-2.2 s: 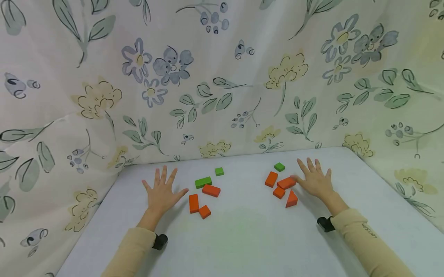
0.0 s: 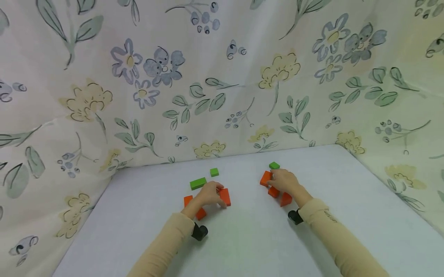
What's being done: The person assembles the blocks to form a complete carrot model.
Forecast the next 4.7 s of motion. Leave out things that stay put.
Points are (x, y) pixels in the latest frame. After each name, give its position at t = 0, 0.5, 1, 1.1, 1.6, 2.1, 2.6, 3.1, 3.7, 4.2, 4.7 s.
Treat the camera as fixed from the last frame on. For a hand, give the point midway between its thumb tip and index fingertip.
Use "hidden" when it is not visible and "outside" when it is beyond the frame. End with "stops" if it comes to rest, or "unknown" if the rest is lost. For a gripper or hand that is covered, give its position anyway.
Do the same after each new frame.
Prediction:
orange rectangular block: (266, 178) (265, 178) (264, 180) (263, 181) (245, 189) (238, 195) (234, 196) stops
orange rectangular block: (281, 182) (281, 182) (281, 182) (281, 182) (281, 182) (281, 182) (281, 182) (281, 182) (275, 183) (276, 180) (257, 183)
right hand: (270, 179) (267, 183) (266, 185) (264, 184) (245, 190) (237, 196) (234, 198) (234, 197) (279, 184) (280, 186) (258, 184)

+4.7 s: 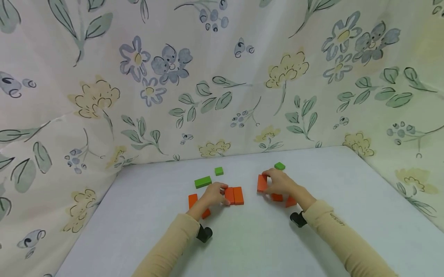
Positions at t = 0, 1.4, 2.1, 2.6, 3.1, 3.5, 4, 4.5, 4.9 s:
orange rectangular block: (262, 183) (247, 195) stops
orange square block: (206, 214) (206, 214) (206, 214) (206, 214) (205, 218) (204, 217) (219, 218) (236, 209) (235, 209)
right hand: (263, 184) (248, 197) (241, 198) (211, 219) (207, 218) (208, 221) (224, 220) (239, 213) (238, 213)

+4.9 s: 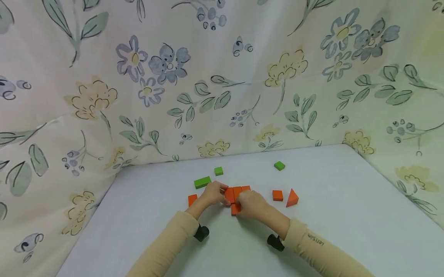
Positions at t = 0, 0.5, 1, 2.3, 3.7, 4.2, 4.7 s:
orange square block: (277, 195) (277, 195) (277, 195) (251, 209) hidden (245, 206) (245, 206)
right hand: (238, 213) (236, 211) (250, 200) (254, 210) (235, 217) (206, 218) (208, 221)

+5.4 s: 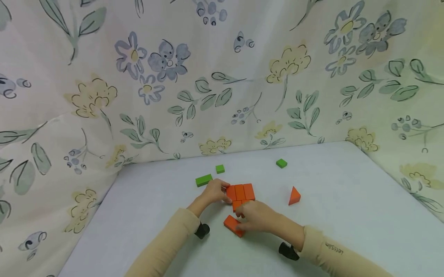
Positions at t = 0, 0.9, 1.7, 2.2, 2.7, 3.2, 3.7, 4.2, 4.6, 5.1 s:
orange rectangular block: (234, 225) (242, 218) (243, 215) stops
orange triangular block: (294, 196) (294, 196) (294, 196) (294, 196) (294, 196) (287, 199) (276, 205) (263, 220) (249, 226) (246, 224)
right hand: (237, 226) (245, 219) (247, 217) (254, 206) (294, 194) (290, 199) (279, 207) (264, 221) (252, 226) (246, 227)

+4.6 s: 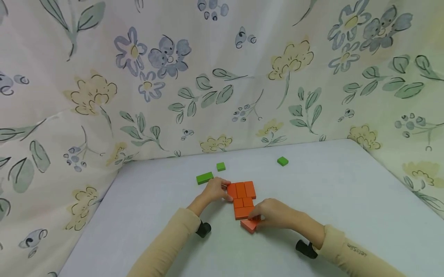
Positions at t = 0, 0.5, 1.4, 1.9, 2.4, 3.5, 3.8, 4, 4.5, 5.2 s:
green rectangular block: (205, 178) (205, 178) (205, 178) (205, 178) (205, 178) (209, 177) (222, 171) (231, 174) (236, 179) (238, 179)
right hand: (253, 225) (247, 225) (245, 221) (240, 181) (220, 176) (216, 176) (229, 171) (237, 175) (238, 179) (233, 170)

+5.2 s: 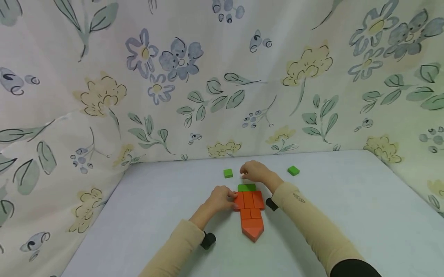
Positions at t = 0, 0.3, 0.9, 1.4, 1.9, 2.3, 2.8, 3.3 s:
green square block: (228, 173) (228, 173) (236, 177) (239, 180) stops
green square block: (293, 170) (293, 170) (293, 170) (293, 170) (289, 170) (291, 169) (256, 177) hidden
right hand: (241, 177) (230, 174) (238, 176) (242, 179) (293, 168) (294, 171) (257, 178) unknown

